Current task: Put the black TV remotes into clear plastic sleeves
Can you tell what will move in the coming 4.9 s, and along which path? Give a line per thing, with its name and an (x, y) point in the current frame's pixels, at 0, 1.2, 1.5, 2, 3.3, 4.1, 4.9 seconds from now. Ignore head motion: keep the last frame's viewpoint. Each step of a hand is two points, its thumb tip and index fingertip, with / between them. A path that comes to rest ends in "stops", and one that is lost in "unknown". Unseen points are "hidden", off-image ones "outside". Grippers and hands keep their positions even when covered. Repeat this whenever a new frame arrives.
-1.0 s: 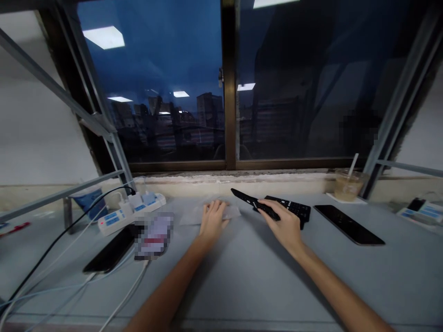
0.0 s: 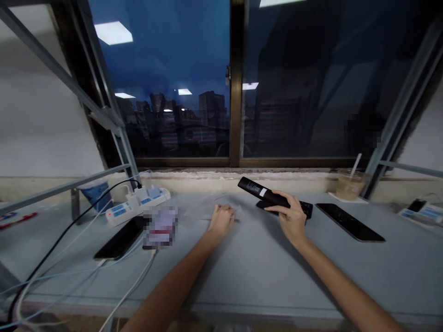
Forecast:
black TV remote: (264, 194) (265, 202) (267, 200) (273, 212) (237, 218) (236, 222) (220, 230)
clear plastic sleeve: (213, 214) (212, 211) (211, 209) (217, 208) (216, 216) (235, 213) (229, 222)
left hand: (230, 215)/(236, 217) (228, 212)/(230, 212) (226, 211)/(231, 208) (229, 213)/(235, 207) (246, 220)/(248, 206) (238, 220)/(242, 205) (245, 226)/(237, 212)
right hand: (283, 208)/(265, 210) (279, 207)/(268, 205) (276, 197)/(276, 191) (291, 198)/(287, 199) (257, 209)/(247, 203) (262, 214)/(257, 203) (280, 205)/(275, 201)

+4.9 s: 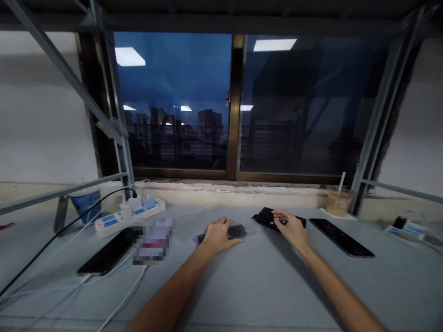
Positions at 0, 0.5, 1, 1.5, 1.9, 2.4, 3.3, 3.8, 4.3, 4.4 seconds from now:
black TV remote: (222, 235) (231, 238) stops
black TV remote: (275, 224) (274, 226) (274, 226) (269, 226) (270, 225) (267, 224) (270, 213) (259, 214) (253, 217) (254, 215)
clear plastic sleeve: (226, 234) (237, 237) stops
clear plastic sleeve: hidden (196, 215) (198, 211) (237, 224) (233, 243) (215, 225) (200, 228) (202, 231) (194, 224) (194, 224)
left hand: (242, 240)/(234, 225) (193, 217)/(192, 219) (192, 214)/(193, 214) (223, 231)/(235, 226) (227, 230)/(235, 231) (209, 220)/(213, 211) (214, 220)/(219, 218) (221, 226)/(227, 218) (217, 219)/(222, 218) (215, 218)/(221, 216)
right hand: (276, 219)/(271, 214) (281, 226)/(274, 221) (277, 229)/(274, 219) (272, 233)/(266, 223) (271, 232)/(267, 223) (273, 232)/(265, 219) (273, 214)/(272, 207) (272, 219)/(263, 218) (275, 227)/(260, 229) (275, 228)/(260, 229)

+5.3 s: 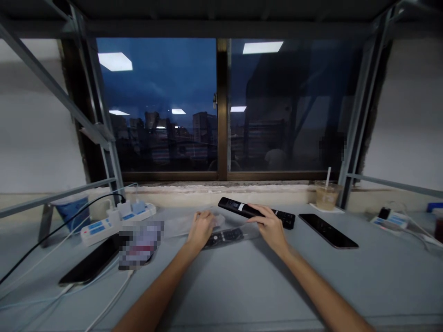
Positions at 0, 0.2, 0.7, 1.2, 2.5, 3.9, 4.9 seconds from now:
black TV remote: (243, 209) (242, 209) (245, 205) (254, 198) (248, 222) (227, 219) (226, 233)
clear plastic sleeve: (194, 224) (196, 225) (198, 224) (201, 220) (203, 226) (217, 220) (226, 233)
left hand: (210, 223)/(216, 223) (212, 224)/(219, 224) (212, 224)/(220, 220) (212, 221)/(221, 219) (227, 235)/(227, 226) (225, 229)/(224, 215) (240, 238)/(237, 221)
right hand: (263, 223)/(245, 223) (264, 224)/(246, 226) (265, 220)/(249, 223) (262, 206)/(262, 204) (267, 207)/(259, 215) (247, 214)/(243, 207) (243, 219)/(243, 229)

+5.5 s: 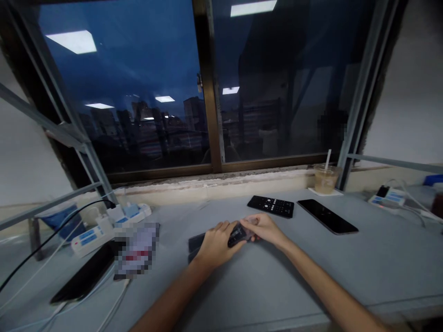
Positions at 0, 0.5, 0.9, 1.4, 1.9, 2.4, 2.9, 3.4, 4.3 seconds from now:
black TV remote: (227, 240) (220, 245) (220, 231) (230, 237) stops
black TV remote: (270, 208) (269, 207) (261, 209) (262, 210) (253, 211) (254, 206) (253, 196) (246, 196) (278, 175)
clear plastic sleeve: hidden hidden hidden (193, 211) (210, 215) (205, 220) (200, 212) (190, 220) (192, 229)
left hand: (244, 243)/(240, 225) (249, 250)/(240, 223) (236, 232)/(231, 218) (191, 217)/(189, 216) (189, 217)/(193, 215) (215, 224)/(218, 218) (198, 216)/(207, 203) (210, 219)/(214, 216) (213, 225)/(218, 225)
right hand: (241, 218)/(244, 230) (266, 208)/(261, 207) (264, 211)/(260, 207) (272, 212)/(268, 208) (261, 218)/(255, 211) (257, 210)/(253, 202) (259, 206)/(250, 204) (260, 208)/(249, 213) (290, 189)/(284, 194)

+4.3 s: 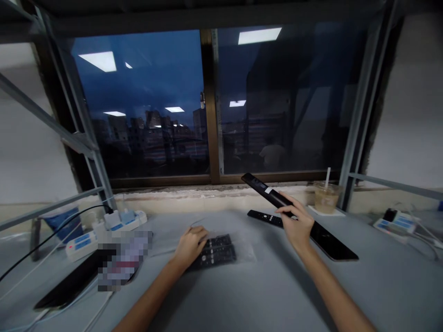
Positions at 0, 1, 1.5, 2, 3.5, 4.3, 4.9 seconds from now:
black TV remote: (270, 193) (246, 226) (244, 228) (237, 219) (235, 235) (220, 250) (226, 227)
clear plastic sleeve: (182, 242) (189, 242) (187, 247) (188, 241) (187, 253) (186, 244) (210, 231)
left hand: (204, 239)/(210, 239) (212, 241)/(218, 226) (218, 246)/(217, 240) (208, 237)/(213, 240) (221, 249)/(221, 240) (221, 251)/(228, 238) (207, 239)/(209, 225)
right hand: (282, 208)/(276, 213) (264, 213)/(260, 214) (264, 211)/(259, 214) (244, 227)/(241, 220) (251, 218)/(244, 223) (227, 247)/(222, 239) (249, 218)/(238, 216)

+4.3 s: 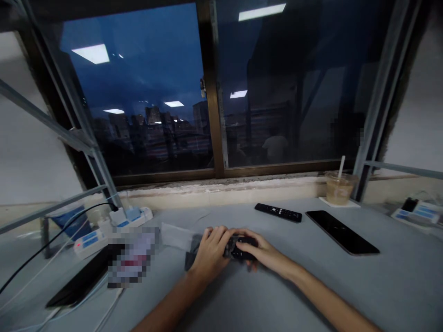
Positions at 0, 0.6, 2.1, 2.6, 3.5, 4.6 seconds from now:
black TV remote: (229, 246) (234, 222) (231, 256) (230, 270) (225, 262) (220, 259)
clear plastic sleeve: (194, 241) (218, 226) (231, 256) (235, 269) (233, 261) (228, 257)
left hand: (230, 247)/(236, 234) (215, 235)/(216, 220) (243, 272)/(240, 247) (250, 298)/(241, 237) (245, 260)/(235, 231) (186, 227)/(189, 225)
right hand: (237, 243)/(231, 235) (259, 212)/(247, 210) (244, 245)/(242, 253) (243, 262)/(248, 268) (271, 224)/(269, 211) (290, 223)/(287, 218)

